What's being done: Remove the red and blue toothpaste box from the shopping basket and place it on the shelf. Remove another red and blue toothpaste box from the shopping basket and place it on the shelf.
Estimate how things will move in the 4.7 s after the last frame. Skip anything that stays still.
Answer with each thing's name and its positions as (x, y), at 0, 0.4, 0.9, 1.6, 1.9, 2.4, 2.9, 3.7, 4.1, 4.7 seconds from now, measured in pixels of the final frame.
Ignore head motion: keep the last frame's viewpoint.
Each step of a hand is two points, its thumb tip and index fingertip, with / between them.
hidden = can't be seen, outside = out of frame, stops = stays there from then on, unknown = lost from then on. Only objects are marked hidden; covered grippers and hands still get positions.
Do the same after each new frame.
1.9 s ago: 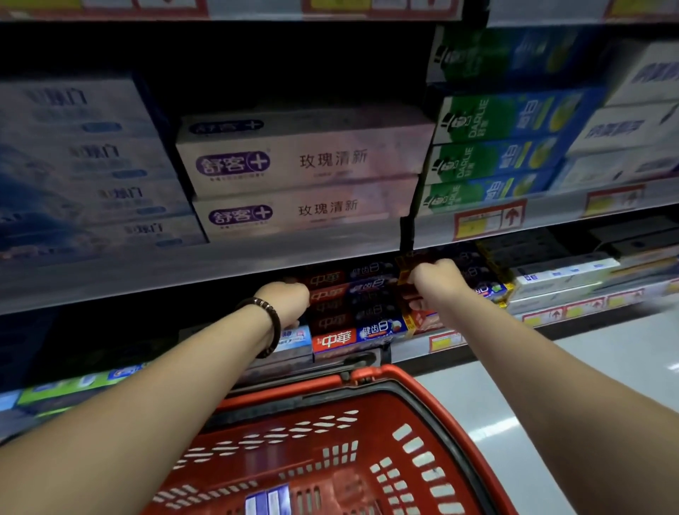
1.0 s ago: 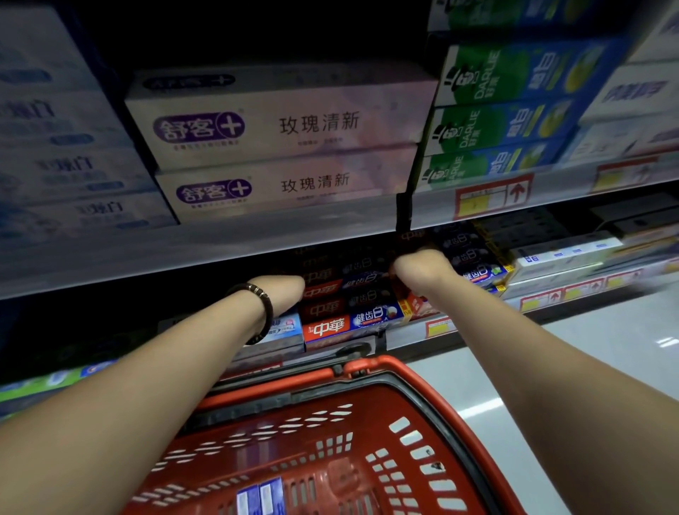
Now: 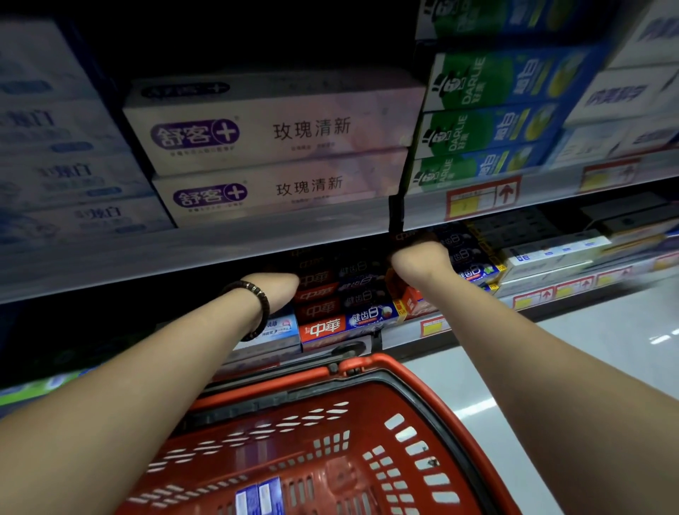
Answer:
red and blue toothpaste box: (246, 501) (246, 501) (246, 501) (246, 501) (246, 501) (246, 501) outside outside outside outside
left hand: (292, 279)/(296, 288) (285, 286)/(284, 292) (197, 359)/(213, 345) outside outside outside outside outside outside outside
right hand: (405, 260)/(397, 266) (390, 264)/(396, 270) (364, 298)/(398, 327) outside outside outside (283, 514)/outside outside outside outside

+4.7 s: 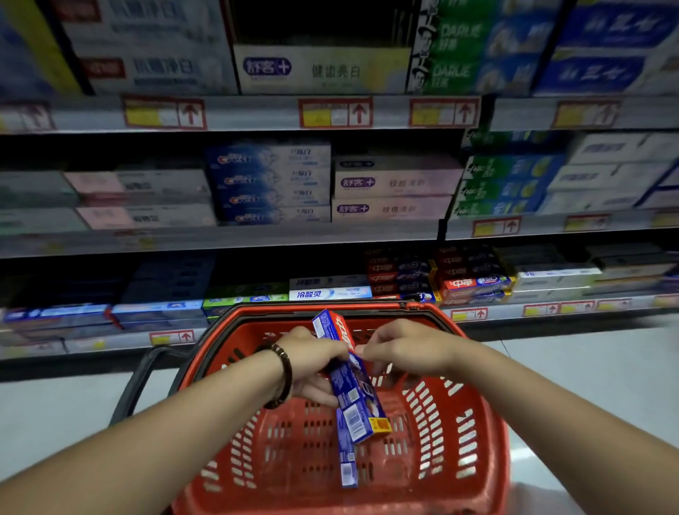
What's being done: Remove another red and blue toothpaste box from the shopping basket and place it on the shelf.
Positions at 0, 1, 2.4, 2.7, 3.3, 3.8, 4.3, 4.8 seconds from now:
red and blue toothpaste box: (351, 375) (320, 292) (366, 269) (375, 269) (410, 257) (418, 263) (414, 269) (407, 271)
left hand: (348, 358)/(342, 359) (308, 275)/(308, 293) (316, 274)/(313, 270) (323, 273)/(324, 267) (360, 241)/(362, 253) (377, 266)/(375, 265) (377, 272)/(373, 277) (368, 274)/(369, 277)
right hand: (354, 347)/(367, 359) (364, 318)/(373, 304) (421, 266)/(423, 268) (431, 262)/(435, 257) (458, 254)/(460, 257) (461, 262)/(462, 261) (450, 264)/(450, 267) (455, 274)/(449, 266)

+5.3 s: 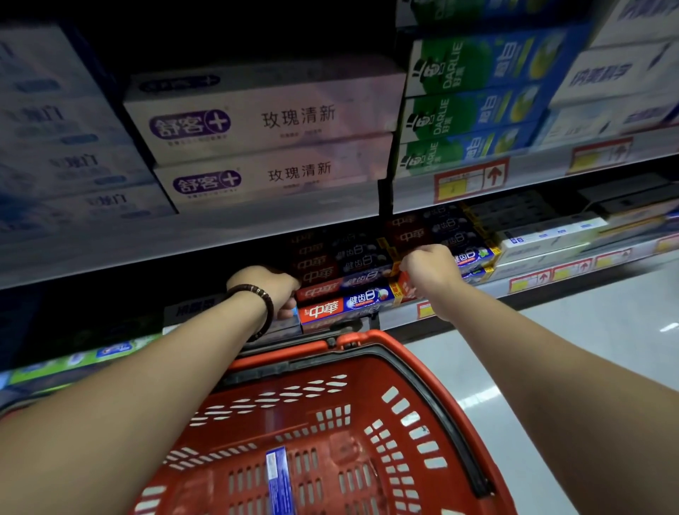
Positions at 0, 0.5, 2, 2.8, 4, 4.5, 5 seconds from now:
red and blue toothpaste box: (346, 273) (345, 277) (333, 284) stops
red and blue toothpaste box: (279, 484) (279, 484) (279, 484) (279, 484) outside outside (209, 500)
left hand: (295, 284)/(296, 294) (295, 281)/(295, 294) (189, 347)/(186, 359) (257, 505)/outside outside outside outside
right hand: (410, 267)/(401, 267) (408, 266)/(402, 267) (355, 327)/(355, 339) (290, 462)/(311, 504) (274, 451)/(296, 488) (247, 459)/(269, 496) outside/(251, 511)

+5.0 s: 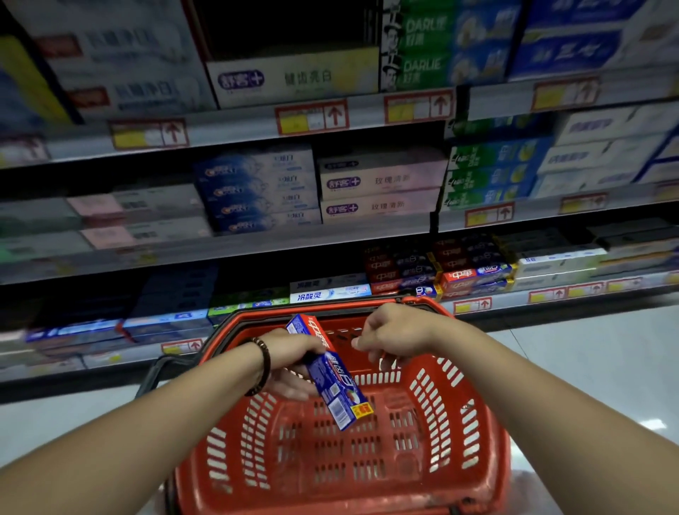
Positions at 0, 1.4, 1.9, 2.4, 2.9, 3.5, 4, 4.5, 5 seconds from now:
red and blue toothpaste box: (330, 371) (330, 282) (342, 266) (377, 256) (410, 250) (413, 265) (408, 274) (406, 277) (405, 281)
left hand: (325, 352)/(315, 363) (287, 273)/(284, 280) (292, 267)/(293, 270) (327, 263)/(325, 260) (361, 250)/(367, 255) (376, 273)/(374, 275) (378, 286)/(369, 286) stops
right hand: (352, 341)/(366, 349) (376, 301)/(389, 277) (393, 262)/(402, 260) (426, 249)/(430, 244) (456, 240)/(458, 243) (453, 259)/(455, 261) (442, 267)/(446, 266) (440, 271)/(444, 269) (447, 280)/(448, 271)

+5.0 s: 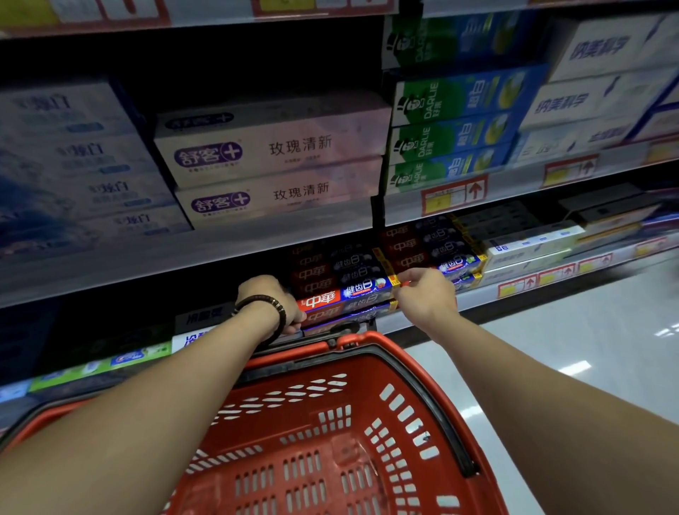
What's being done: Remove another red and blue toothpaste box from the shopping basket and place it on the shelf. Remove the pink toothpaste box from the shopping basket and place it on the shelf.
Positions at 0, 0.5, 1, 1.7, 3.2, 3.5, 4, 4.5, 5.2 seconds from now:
left hand: (307, 312)/(297, 312) (300, 315)/(293, 312) (287, 287)/(280, 307) (80, 403)/(66, 439) (211, 154)/(236, 131) (202, 155)/(238, 116) (196, 158)/(232, 113) (222, 165)/(229, 119) (232, 183)/(229, 161)
right hand: (402, 288)/(402, 274) (403, 294)/(400, 275) (395, 278)/(389, 283) (356, 300)/(351, 322) (347, 148)/(355, 131) (356, 148)/(353, 133) (367, 171)/(360, 154) (321, 171)/(352, 129) (307, 185)/(346, 148)

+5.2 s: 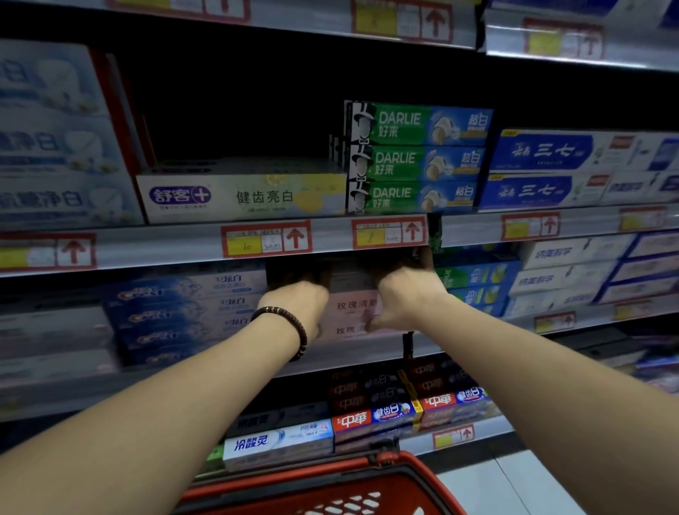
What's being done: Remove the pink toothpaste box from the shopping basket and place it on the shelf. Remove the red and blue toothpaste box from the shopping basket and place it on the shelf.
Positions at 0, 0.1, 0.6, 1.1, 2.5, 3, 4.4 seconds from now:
left hand: (313, 324)/(312, 307) (312, 323)/(312, 304) (317, 320)/(312, 307) (329, 353)/(340, 297) outside outside outside
right hand: (362, 328)/(389, 304) (363, 324)/(390, 302) (367, 318)/(391, 304) (356, 357)/(369, 310) outside outside outside

